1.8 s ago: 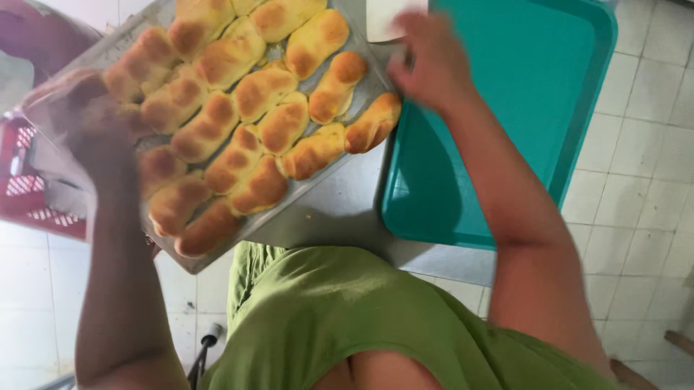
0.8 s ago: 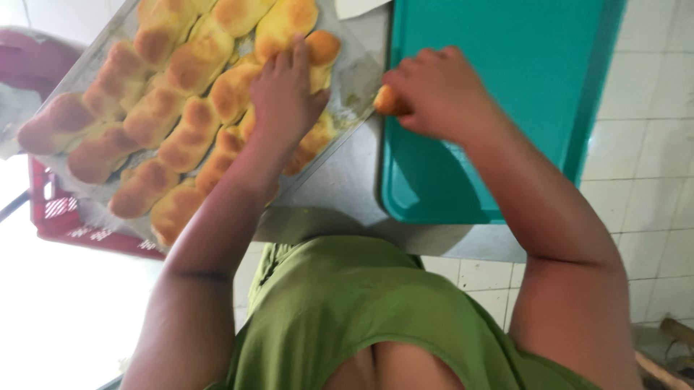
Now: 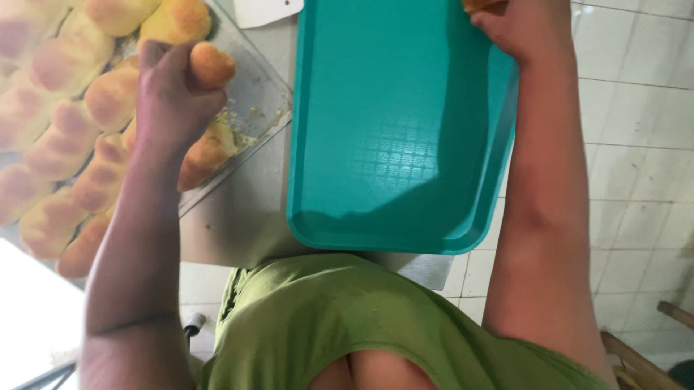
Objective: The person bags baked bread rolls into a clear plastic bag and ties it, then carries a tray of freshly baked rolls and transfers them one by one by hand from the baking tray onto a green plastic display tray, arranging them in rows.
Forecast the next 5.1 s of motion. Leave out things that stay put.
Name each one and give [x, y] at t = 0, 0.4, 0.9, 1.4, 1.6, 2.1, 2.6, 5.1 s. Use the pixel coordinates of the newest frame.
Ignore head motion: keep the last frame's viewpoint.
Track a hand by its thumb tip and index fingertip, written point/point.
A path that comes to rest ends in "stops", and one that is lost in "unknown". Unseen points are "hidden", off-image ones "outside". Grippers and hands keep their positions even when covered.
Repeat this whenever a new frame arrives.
golden bread roll: [421, 51] [504, 3] stops
golden bread roll: [206, 67] [325, 74] [468, 62] [488, 35] [500, 38] stops
golden bread roll: [206, 155] [206, 155] [215, 143] [189, 125] [177, 120] [237, 128] [496, 80] [493, 74]
golden bread roll: [176, 22] [176, 22] [176, 22] [176, 22] [176, 22] [176, 22] [176, 22] [407, 94]
golden bread roll: [121, 11] [121, 11] [121, 11] [121, 11] [121, 11] [121, 11] [121, 11] outside
left hand: [214, 95]/[203, 53] [317, 113]/[260, 15] [231, 167]/[211, 117] [210, 154]/[174, 97] [208, 149]/[137, 74] [207, 191]/[175, 153] [195, 193]/[167, 157] [216, 14]/outside

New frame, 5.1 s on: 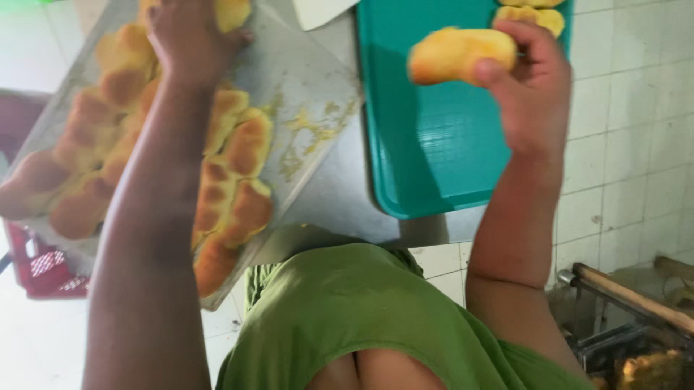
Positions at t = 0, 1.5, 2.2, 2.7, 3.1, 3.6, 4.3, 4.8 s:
golden bread roll: [461, 56] [523, 65] stops
golden bread roll: [222, 13] [234, 14] [530, 110] [506, 106] [523, 100] stops
golden bread roll: hidden outside outside outside outside outside [483, 40] [504, 147]
golden bread roll: [125, 63] [125, 63] [125, 63] [125, 63] [125, 63] [125, 63] [143, 46] [135, 44]
left hand: [246, 37]/outside [234, 39]/outside [178, 19]/outside [205, 140]/[186, 97] [168, 25]/outside [176, 37]/outside [162, 76]/[136, 41] unknown
right hand: [481, 66]/[500, 30] [226, 38]/outside [514, 121]/[548, 100] [519, 108]/[519, 102] [514, 83]/[551, 45] [161, 17]/outside [490, 60]/[511, 27] [511, 143]/[528, 131]

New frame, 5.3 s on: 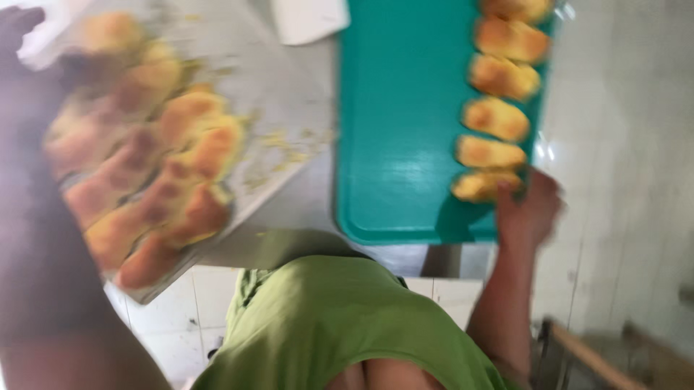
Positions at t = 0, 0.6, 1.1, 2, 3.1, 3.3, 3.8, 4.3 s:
metal baking tray: [173, 125] [200, 135] [195, 134] [199, 122] [200, 127] [206, 125] [205, 128] [205, 135]
white plastic dough scraper: [310, 18] outside [223, 15] [243, 32] [258, 64] [299, 37] [334, 104] [297, 162]
left hand: [61, 80]/[32, 44] [14, 187]/[33, 181] [15, 143]/[28, 136] [15, 131]/[32, 126] [18, 121]/[35, 114] [17, 117]/[36, 111] [28, 144]/[47, 132] [30, 138]/[47, 125]
right hand: [502, 179]/[533, 165] outside outside [265, 22]/[270, 15] [261, 49]/[264, 48] [322, 31]/[326, 31] [344, 108]/[346, 104] [311, 144]/[314, 142]

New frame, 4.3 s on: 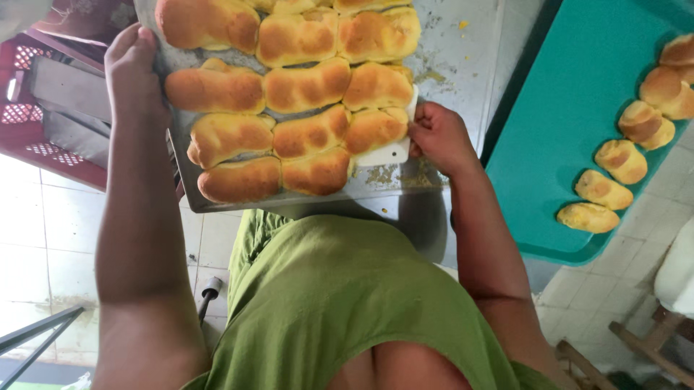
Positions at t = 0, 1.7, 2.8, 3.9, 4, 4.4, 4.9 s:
metal baking tray: [314, 81] [304, 67] stops
white plastic dough scraper: [393, 135] [456, 92] stops
golden bread roll: hidden outside [549, 233] [575, 244] stops
golden bread roll: [376, 129] [376, 129] [376, 129] [362, 118] [362, 119] [364, 126] [367, 132]
golden bread roll: [378, 87] [378, 87] [378, 87] [378, 87] [378, 87] [378, 87] [394, 92]
left hand: [146, 31]/[163, 21] [330, 18]/outside [511, 205]/[543, 197] [325, 34]/outside [331, 36]/outside [349, 91]/[369, 52] [372, 108]/[420, 49]
right hand: [424, 124]/[425, 123] outside [534, 233]/[552, 221] [360, 120]/[391, 71] [359, 122]/[393, 72] [370, 127]/[390, 85] [363, 137]/[401, 88]

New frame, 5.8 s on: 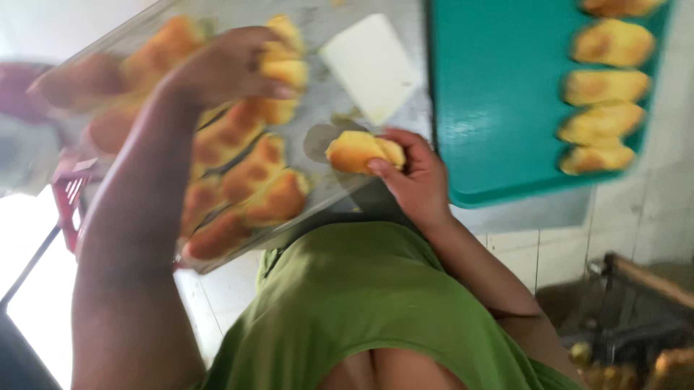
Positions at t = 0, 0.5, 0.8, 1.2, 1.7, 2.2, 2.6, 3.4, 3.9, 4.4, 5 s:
white plastic dough scraper: [371, 67] [371, 67] [371, 67] [371, 67] [371, 67] [371, 67] [371, 67] [371, 67] [371, 67] [378, 73] [286, 70]
golden bread roll: [364, 153] [545, 170] [532, 172] [533, 179] [550, 178] [537, 182] [524, 176] [509, 169] stops
golden bread roll: [279, 85] [434, 62] [574, 140] [563, 161] [553, 157] [555, 145] [549, 139] [528, 137] stops
golden bread roll: [282, 32] [282, 32] [282, 32] [282, 32] [282, 32] [282, 32] [282, 32] [254, 72] [247, 74] stops
left hand: [284, 96]/[288, 60] [398, 73]/[404, 44] [514, 143]/[562, 119] [506, 156]/[540, 147] [507, 154]/[539, 138] [489, 148]/[520, 109] [497, 132]/[532, 111] [202, 65]/[183, 20] [293, 98]/[277, 38] [247, 98]/[218, 54] [61, 144]/[83, 127]
right hand: [376, 165]/[386, 136] [547, 181]/[561, 175] [524, 181]/[536, 172] [501, 198]/[541, 167] [522, 180]/[567, 145] [511, 171]/[549, 153] [507, 163]/[545, 156] [286, 88]/[250, 42] [359, 67]/[366, 21] [376, 112]/[423, 29] [330, 48]/[332, 37]

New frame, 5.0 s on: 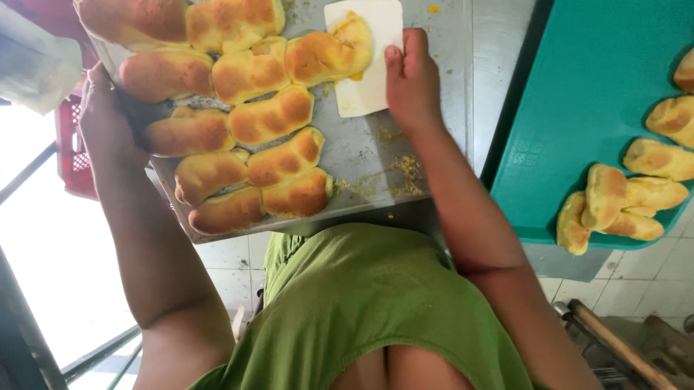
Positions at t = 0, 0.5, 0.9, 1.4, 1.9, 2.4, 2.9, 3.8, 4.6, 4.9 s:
white plastic dough scraper: [367, 56] [339, 65] [380, 52] [401, 96] stops
golden bread roll: [604, 196] [604, 196] [604, 196] [604, 196] [604, 196] [604, 196] [604, 196] [604, 196] [550, 183] [562, 179]
golden bread roll: [329, 52] [329, 52] [329, 52] [327, 57] [337, 63] [342, 64] [516, 63] [581, 132] [602, 135] [602, 135]
left hand: [92, 68]/[116, 53] [99, 76]/[131, 50] [87, 71]/[85, 54] [105, 51]/[79, 20] [293, 81]/[294, 37] [284, 75]/[298, 36] [312, 80]/[321, 37] [510, 128]/[512, 118] [525, 149]/[531, 136] [505, 104]/[495, 72]
right hand: [404, 41]/[409, 30] [385, 55]/[377, 43] [404, 66]/[407, 9] [357, 79]/[351, 35] [305, 76]/[326, 48] [328, 82]/[338, 49] [491, 92]/[522, 54] [547, 123]/[565, 110] [507, 186]/[562, 149] [578, 147]/[618, 116]

